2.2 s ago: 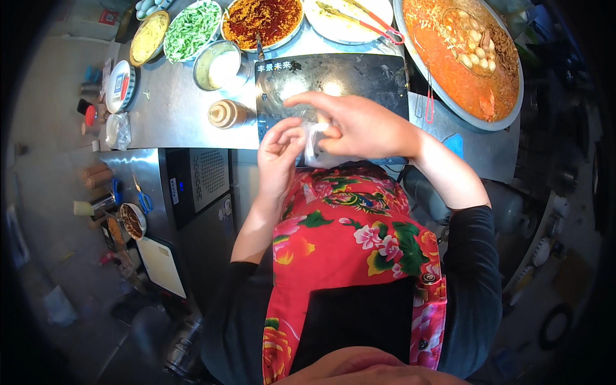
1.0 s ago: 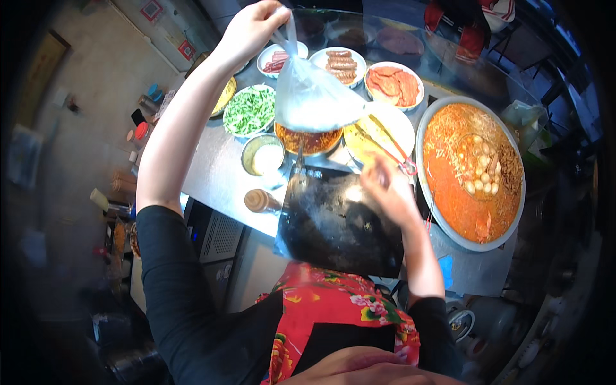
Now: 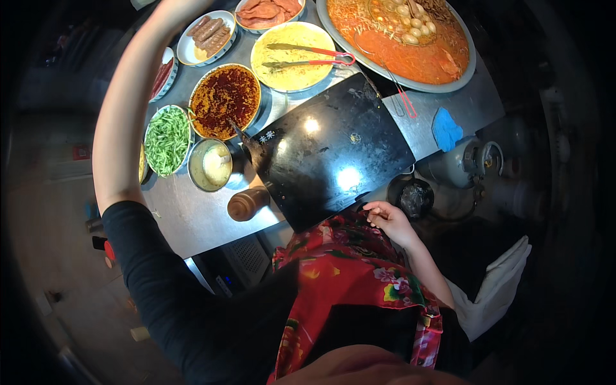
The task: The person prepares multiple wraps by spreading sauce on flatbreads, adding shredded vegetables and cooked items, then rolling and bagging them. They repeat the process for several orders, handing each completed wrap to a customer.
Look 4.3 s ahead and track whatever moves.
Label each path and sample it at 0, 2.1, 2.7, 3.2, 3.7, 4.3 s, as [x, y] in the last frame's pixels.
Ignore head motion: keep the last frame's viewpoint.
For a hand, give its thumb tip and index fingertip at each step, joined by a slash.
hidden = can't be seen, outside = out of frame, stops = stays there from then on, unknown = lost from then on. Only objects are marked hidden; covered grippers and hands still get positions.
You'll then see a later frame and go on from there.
left hand: [236, 12]/outside [336, 171]/[337, 170] [391, 212]/[399, 207] [489, 217]/[488, 208] [524, 239]/[519, 231] [519, 238]/[513, 235]
right hand: [371, 218]/[365, 209] [354, 212]/[356, 208] [406, 213]/[407, 208] [480, 242]/[491, 236] [493, 254]/[498, 251] [492, 264]/[492, 263]

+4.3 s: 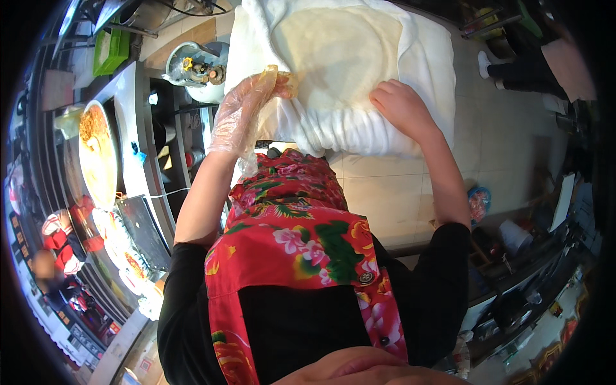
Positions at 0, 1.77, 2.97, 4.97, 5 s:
round white flatbread: [335, 56] [318, 16] [129, 251] [151, 239] [151, 239]
red-handled metal tongs: [110, 232] [110, 232] [110, 232] [91, 121] [90, 124]
left hand: [266, 79]/[278, 77] outside/[281, 1] [140, 274]/[140, 270] [96, 196]/[92, 189] [91, 186]/[86, 179]
right hand: [378, 107]/[377, 105] outside [122, 228]/[121, 221] [101, 103]/[98, 101] [99, 104]/[96, 103]

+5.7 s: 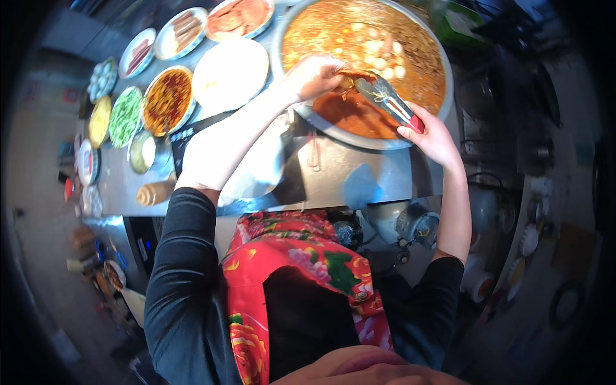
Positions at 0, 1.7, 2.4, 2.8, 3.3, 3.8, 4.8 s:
red-handled metal tongs: [389, 101] [213, 179] [221, 172] [229, 174] [228, 162] [231, 162] [229, 175]
piece of braised meat: [350, 83] [213, 164] [208, 161] [210, 161] [213, 166] [218, 162] [212, 167]
left hand: [338, 79]/[341, 74] [245, 152]/[246, 142] [238, 152]/[240, 144] [232, 155]/[234, 139] [226, 151]/[223, 141] [233, 143]/[233, 141] [226, 150]/[230, 144]
right hand: [400, 130]/[402, 106] [281, 178]/[275, 155] [276, 172]/[277, 155] [282, 177]/[279, 159] [279, 156]/[276, 138] [278, 156]/[278, 144] [275, 171]/[275, 156]

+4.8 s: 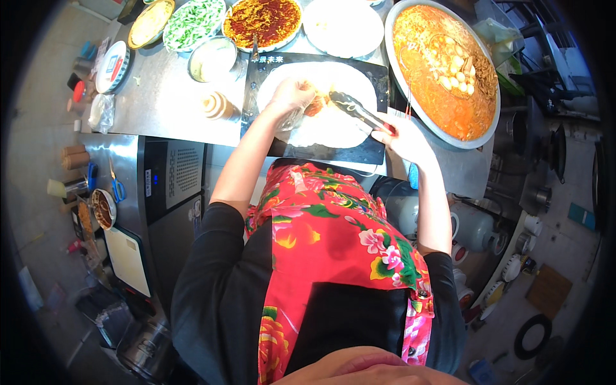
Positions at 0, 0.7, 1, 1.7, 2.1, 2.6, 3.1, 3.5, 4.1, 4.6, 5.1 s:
red-handled metal tongs: [362, 113] [354, 107] [334, 107] [341, 116] [351, 115] [492, 127] [515, 125] [460, 97] [432, 22] [419, 44] [435, 64]
wire-handled strainer ladle: [409, 94] [409, 94] [409, 94] [409, 94] [409, 94] [418, 102] [416, 86] [412, 103] [407, 89] [401, 93] [388, 88]
bunch of braised shredded vegetables: hidden hidden hidden hidden hidden [486, 104] [501, 105] [430, 82] [421, 75] [419, 78] [404, 59]
left hand: [315, 93]/[319, 89] [310, 88]/[314, 85] [297, 101]/[294, 99] [314, 93]/[318, 90] [298, 94]/[296, 87] [390, 121]/[388, 123] [368, 113]/[371, 118] [386, 125]/[382, 136] [385, 129]/[387, 136] [386, 134]/[389, 141] [386, 120]/[388, 124]
right hand: [370, 131]/[371, 117] [370, 128]/[372, 114] [354, 126]/[355, 106] [358, 138]/[359, 127] [372, 138]/[375, 119] [493, 130]/[493, 126] [518, 144]/[522, 128] [471, 115]/[473, 100] [431, 21]/[431, 21] [433, 54]/[433, 41] [451, 78]/[449, 61]

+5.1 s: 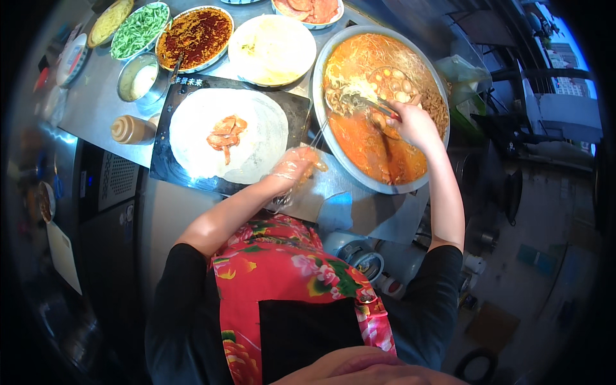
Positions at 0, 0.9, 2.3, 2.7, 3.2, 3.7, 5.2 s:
red-handled metal tongs: [373, 106] [363, 106] [266, 122] [260, 133] [362, 126] [367, 122] [287, 130]
wire-handled strainer ladle: [321, 131] [366, 134] [308, 163] [316, 139] [341, 155] [351, 152] [309, 158]
bunch of braised shredded vegetables: [343, 99] [371, 83] [220, 141] [216, 144] [238, 139] stops
left hand: [314, 159]/[317, 163] [304, 151]/[299, 150] [320, 174]/[319, 177] [315, 170]/[315, 167] [311, 168]/[305, 174] [308, 162]/[301, 170] [222, 154]/[223, 145]
right hand: [388, 120]/[388, 103] [359, 128]/[374, 112] [289, 130]/[285, 114] [282, 144]/[282, 121] [369, 146]/[378, 126] [381, 139]/[384, 120] [306, 139]/[306, 115]

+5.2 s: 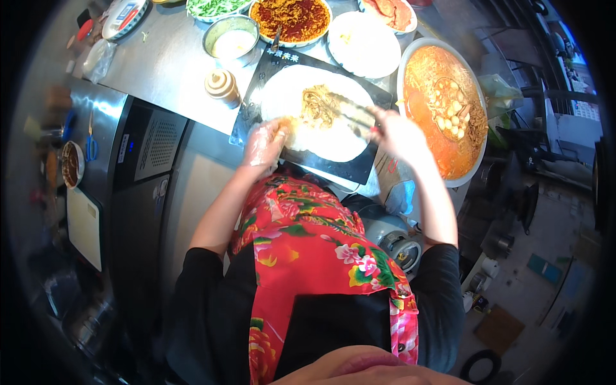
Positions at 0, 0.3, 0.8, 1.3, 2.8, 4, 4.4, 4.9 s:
red-handled metal tongs: [356, 116] [389, 51] [377, 82] [334, 116] [246, 9] [371, 88] [366, 68] [366, 68]
bunch of shredded potato: hidden [374, 58] [359, 72] [317, 111] [302, 111] stops
bunch of shredded cucumber: hidden hidden hidden hidden [239, 9] [325, 117] [325, 117] hidden
brown sauce squeeze bottle: [222, 87] [222, 87] [222, 87] [222, 87] [222, 87] [222, 87] [222, 87] [305, 91]
left hand: [288, 129]/[289, 121] [319, 111]/[324, 105] [269, 149]/[273, 143] [309, 119]/[309, 113] [209, 167]/[215, 159] [250, 162]/[259, 156] [188, 92]/[200, 90] [228, 125]/[240, 123]
right hand: [374, 128]/[376, 106] [399, 56]/[401, 46] [387, 102]/[387, 81] [346, 140]/[351, 116] [269, 15]/[274, 9] [370, 121]/[386, 105] [242, 103]/[224, 123] [305, 116]/[323, 90]

